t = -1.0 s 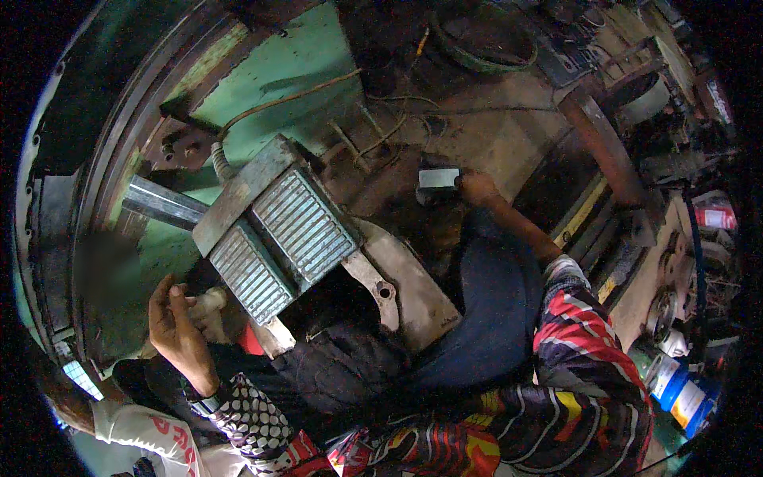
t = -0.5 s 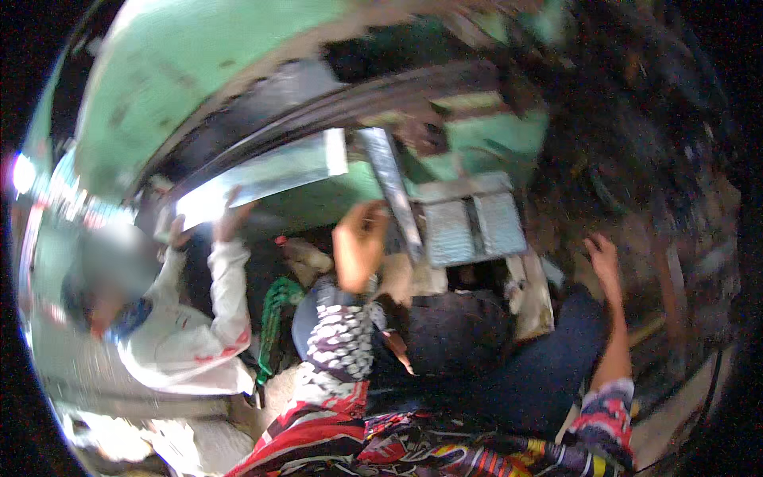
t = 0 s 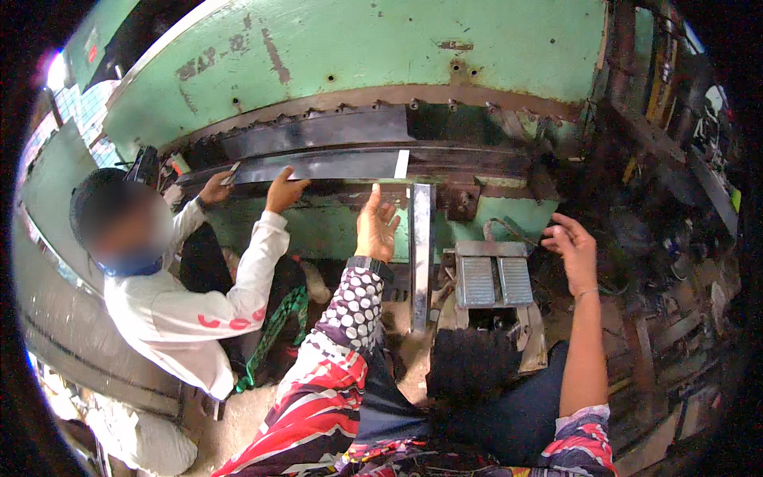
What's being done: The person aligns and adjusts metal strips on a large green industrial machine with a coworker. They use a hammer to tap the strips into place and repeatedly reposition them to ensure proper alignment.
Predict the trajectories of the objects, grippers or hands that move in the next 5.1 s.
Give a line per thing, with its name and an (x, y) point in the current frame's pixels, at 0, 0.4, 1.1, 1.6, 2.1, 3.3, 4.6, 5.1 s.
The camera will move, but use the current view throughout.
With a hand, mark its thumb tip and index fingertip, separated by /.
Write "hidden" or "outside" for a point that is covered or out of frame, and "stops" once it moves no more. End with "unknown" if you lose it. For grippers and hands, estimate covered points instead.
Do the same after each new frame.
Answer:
long shiny sheet metal strip: (316, 167) (322, 165) (320, 160) (309, 160) (297, 166) (309, 162) (296, 165) (308, 161)
left hand: (375, 188)/(378, 195) (393, 159)/(408, 163) (396, 163)/(409, 166) (387, 165)/(396, 168) (381, 169)/(388, 170) (396, 170)/(394, 170) (393, 169)/(400, 175) (389, 169)/(395, 171)
right hand: (556, 227)/(553, 217) (509, 212)/(507, 207) (528, 322)/(533, 315) (529, 340)/(534, 325) (525, 347)/(532, 335) (518, 355)/(523, 332) stops

